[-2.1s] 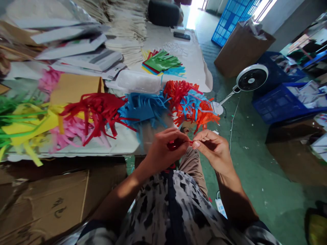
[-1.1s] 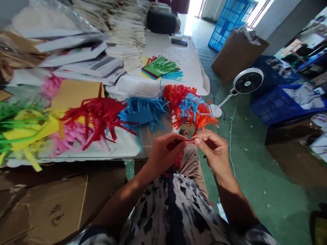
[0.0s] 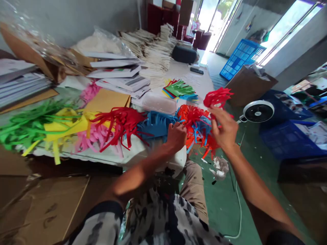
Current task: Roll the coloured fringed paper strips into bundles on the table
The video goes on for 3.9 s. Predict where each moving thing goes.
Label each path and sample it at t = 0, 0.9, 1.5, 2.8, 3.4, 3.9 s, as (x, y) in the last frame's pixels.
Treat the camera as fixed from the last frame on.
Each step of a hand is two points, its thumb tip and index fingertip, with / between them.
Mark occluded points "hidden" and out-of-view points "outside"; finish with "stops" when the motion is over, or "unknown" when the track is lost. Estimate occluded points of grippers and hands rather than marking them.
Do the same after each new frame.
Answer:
red paper tassel: (217, 97) (187, 123) stops
stack of red fringed paper: (122, 122) (118, 125) (125, 129) (128, 124) (127, 131) (125, 135)
stack of yellow fringed paper: (67, 127) (54, 130) (80, 125) (66, 125) (54, 126) (52, 125)
left hand: (186, 132)/(186, 133) (87, 131)/(95, 123) (64, 125)/(70, 117) (85, 137)/(88, 136) (82, 129)/(86, 129) (75, 123)/(79, 117)
right hand: (214, 118)/(206, 110) (134, 121)/(125, 118) (118, 121)/(123, 123) (97, 138)/(95, 137) (119, 115)/(113, 111) (106, 127)/(108, 129)

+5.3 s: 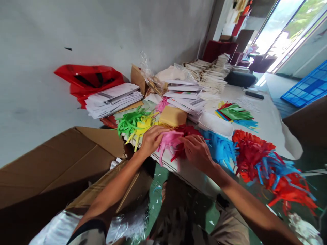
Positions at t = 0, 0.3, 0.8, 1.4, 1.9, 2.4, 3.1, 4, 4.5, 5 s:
pink fringed paper sheet: hidden hidden hidden hidden (169, 147) (170, 146) (167, 146) (169, 138) (170, 138) (171, 135)
stack of pink fringed paper: (170, 141) (173, 145) (172, 143) (173, 145) (167, 149) (169, 150) (167, 149) stops
left hand: (168, 138)/(173, 137) (171, 139)/(171, 138) (168, 138)/(168, 134) (167, 140)/(168, 138) (165, 142)/(164, 137) (164, 141)/(164, 138) (159, 140)/(160, 136) (163, 140)/(161, 136) (161, 138)/(162, 137) (161, 135)/(160, 136)
right hand: (184, 145)/(178, 138) (179, 143)/(178, 145) (294, 215)/(300, 205) (220, 163)/(219, 162) (174, 139)/(177, 144) (174, 140)/(173, 136) (173, 139)/(171, 139) (175, 129)/(173, 131) (174, 128)/(173, 130) (176, 126)/(175, 128)

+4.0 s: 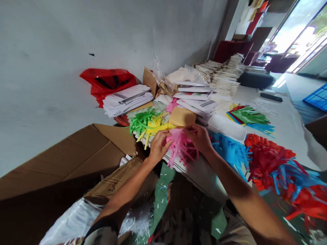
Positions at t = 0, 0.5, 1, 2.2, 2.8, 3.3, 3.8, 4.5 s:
pink fringed paper sheet: (179, 138) (179, 138) (180, 136) (216, 120) (249, 140) (319, 240) (268, 205) (238, 192)
stack of pink fringed paper: (178, 146) (178, 147) (176, 147) (172, 134) (169, 133) stops
left hand: (172, 140)/(171, 136) (171, 138)/(171, 137) (171, 135)/(170, 136) (170, 121)/(168, 125) (225, 132)/(220, 128) outside/(281, 195) (248, 205)/(232, 190) (229, 209)/(239, 201)
right hand: (185, 130)/(183, 132) (184, 129)/(182, 130) (186, 127)/(185, 128) (235, 112)/(235, 112) (275, 131)/(271, 130) outside/(302, 182) (293, 205)/(310, 213) (258, 203)/(263, 190)

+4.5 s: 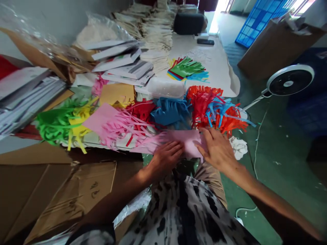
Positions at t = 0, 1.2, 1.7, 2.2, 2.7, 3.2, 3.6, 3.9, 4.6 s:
pink fringed paper sheet: (184, 143) (184, 144) (185, 143) (189, 144) (178, 143) (187, 143) (191, 142) (188, 139) (184, 141)
left hand: (182, 159)/(187, 149) (174, 142)/(171, 143) (175, 138)/(175, 134) (182, 150)/(192, 150) (144, 142)/(145, 144) (184, 150)/(185, 149) (187, 149)/(186, 147) (183, 146)/(184, 148) (175, 141)/(174, 143)
right hand: (196, 144)/(199, 132) (193, 141)/(198, 143) (193, 140)/(198, 142) (206, 155)/(195, 146) (199, 153)/(194, 152) (201, 150)/(196, 147) (199, 147)/(198, 145) (194, 147)/(192, 147) (192, 142)/(194, 142)

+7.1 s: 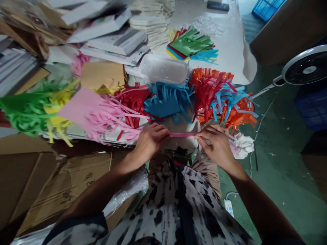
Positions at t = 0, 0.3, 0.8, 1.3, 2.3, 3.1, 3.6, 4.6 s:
left hand: (172, 135)/(170, 137) (171, 134)/(167, 135) (174, 135)/(178, 132) (162, 134)/(167, 133) (175, 133)/(172, 133) (171, 139)/(177, 137) (176, 138)/(177, 136) (174, 140)/(177, 139)
right hand: (196, 136)/(196, 138) (196, 135)/(198, 138) (194, 136)/(191, 134) (197, 139)/(194, 137) (194, 134)/(195, 135) (190, 135)/(186, 134) (186, 136)/(187, 139) (189, 139)/(188, 142)

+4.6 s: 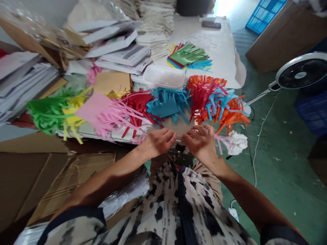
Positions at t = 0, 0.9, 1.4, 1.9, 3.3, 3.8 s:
pink fringed paper sheet: (179, 137) (188, 146) (173, 138) (163, 140) (153, 138) (158, 144)
left hand: (173, 136)/(176, 136) (195, 131)/(193, 134) (181, 119)/(179, 123) (168, 133)/(165, 128) (165, 128)/(167, 131) (173, 135)/(173, 138)
right hand: (187, 136)/(185, 139) (194, 122)/(193, 128) (177, 105)/(176, 109) (168, 83)/(168, 83) (173, 123)/(171, 126) (179, 129)/(179, 135)

